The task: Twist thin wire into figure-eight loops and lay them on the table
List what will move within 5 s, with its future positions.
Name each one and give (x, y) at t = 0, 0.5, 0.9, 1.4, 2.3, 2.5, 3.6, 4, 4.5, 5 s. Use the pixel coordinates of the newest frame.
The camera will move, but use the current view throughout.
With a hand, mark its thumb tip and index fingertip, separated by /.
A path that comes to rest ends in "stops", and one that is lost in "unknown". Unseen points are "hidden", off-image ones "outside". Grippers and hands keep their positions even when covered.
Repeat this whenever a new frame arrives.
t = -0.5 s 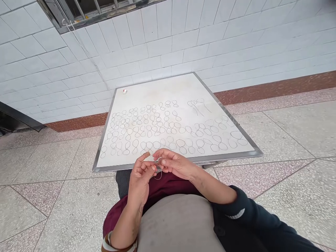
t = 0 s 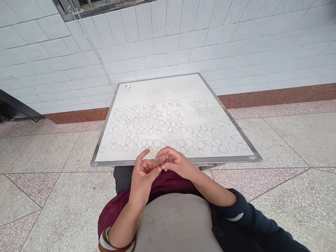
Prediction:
right hand: (161, 166)/(158, 159) (159, 169)/(159, 160) (158, 169)/(158, 160) (160, 161)/(156, 163) (162, 158)/(160, 160) (161, 158)/(159, 159) (162, 162)/(158, 165) (160, 156)/(157, 158) (158, 159)/(155, 162) (157, 163)/(156, 168)

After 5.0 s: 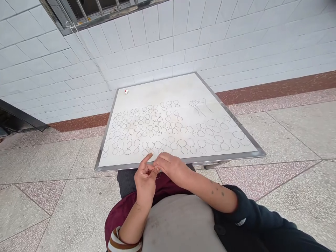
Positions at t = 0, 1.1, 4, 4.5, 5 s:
right hand: (158, 165)/(157, 171) (161, 154)/(158, 151) (193, 109)/(195, 106) (199, 103)/(199, 102) (199, 110)/(195, 112)

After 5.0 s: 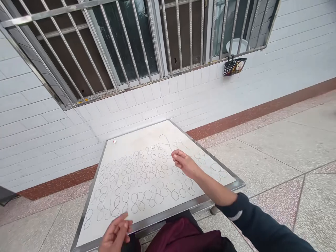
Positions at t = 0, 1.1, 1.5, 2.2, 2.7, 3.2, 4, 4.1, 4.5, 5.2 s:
thin wire piece: (168, 143) (139, 227) (139, 230) (141, 234) (140, 240) (145, 243) (141, 239) (141, 239) (141, 241) (143, 247)
right hand: (174, 155)/(172, 156) (150, 230)/(146, 233) (150, 235)/(145, 237) (142, 230)/(139, 226) (141, 235)/(142, 235) (143, 235)/(146, 234) (143, 232)/(141, 225) (143, 233)/(140, 226) (143, 237)/(142, 233) (144, 239)/(143, 231)

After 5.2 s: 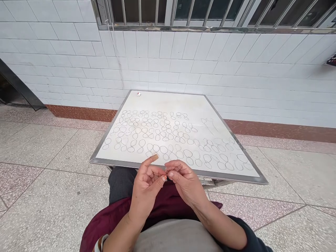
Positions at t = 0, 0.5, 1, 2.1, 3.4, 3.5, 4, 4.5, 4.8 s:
thin wire piece: (166, 176) (166, 175) (165, 173) (161, 168) (158, 183) (158, 184) (157, 185) stops
left hand: (166, 174)/(157, 157) (166, 176)/(160, 160) (155, 178)/(155, 160) (145, 165)/(148, 154) (153, 182)/(158, 159) (153, 182)/(157, 158) (152, 185)/(155, 159) (154, 182)/(156, 161) (158, 184)/(157, 161)
right hand: (168, 171)/(168, 166) (168, 170)/(167, 169) (175, 165)/(176, 165) (167, 165)/(168, 166) (163, 181)/(161, 181) (163, 181)/(160, 182) (161, 181)/(160, 185) (161, 182)/(160, 185) (161, 183)/(161, 189)

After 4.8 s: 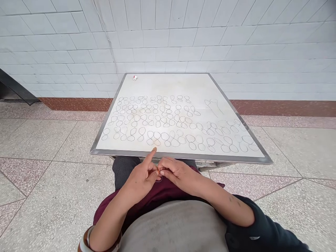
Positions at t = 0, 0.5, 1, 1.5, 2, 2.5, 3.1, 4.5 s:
thin wire piece: (159, 175) (160, 179) (161, 180) (163, 180) (165, 185) (168, 191) (164, 188) (165, 194)
left hand: (159, 172)/(157, 149) (162, 176)/(159, 155) (163, 175)/(157, 154) (164, 174)/(157, 150) (164, 177)/(159, 154) (167, 182)/(166, 163) (164, 181)/(155, 154) (165, 184)/(159, 160)
right hand: (163, 171)/(163, 177) (163, 174)/(163, 180) (162, 173)/(158, 174) (161, 171)/(154, 173) (164, 176)/(154, 173) (164, 181)/(157, 182) (161, 173)/(157, 180) (168, 168)/(159, 168)

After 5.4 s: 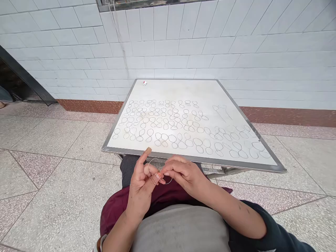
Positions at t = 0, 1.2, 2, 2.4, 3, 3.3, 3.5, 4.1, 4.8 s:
thin wire piece: (161, 173) (157, 169) (155, 168) (157, 165) (157, 165) (157, 167) (158, 168) (156, 170) (154, 169)
left hand: (159, 172)/(149, 150) (155, 166)/(145, 150) (152, 164)/(149, 150) (154, 165)/(151, 151) (157, 166)/(150, 150) (158, 168)/(150, 150) (159, 169)/(150, 151) (155, 171)/(147, 151) (152, 168)/(140, 152)
right hand: (166, 172)/(161, 178) (156, 179)/(158, 163) (161, 172)/(156, 166) (162, 171)/(158, 163) (163, 171)/(157, 164) (164, 172)/(157, 166) (164, 173)/(157, 167) (162, 173)/(155, 167) (162, 170)/(160, 166)

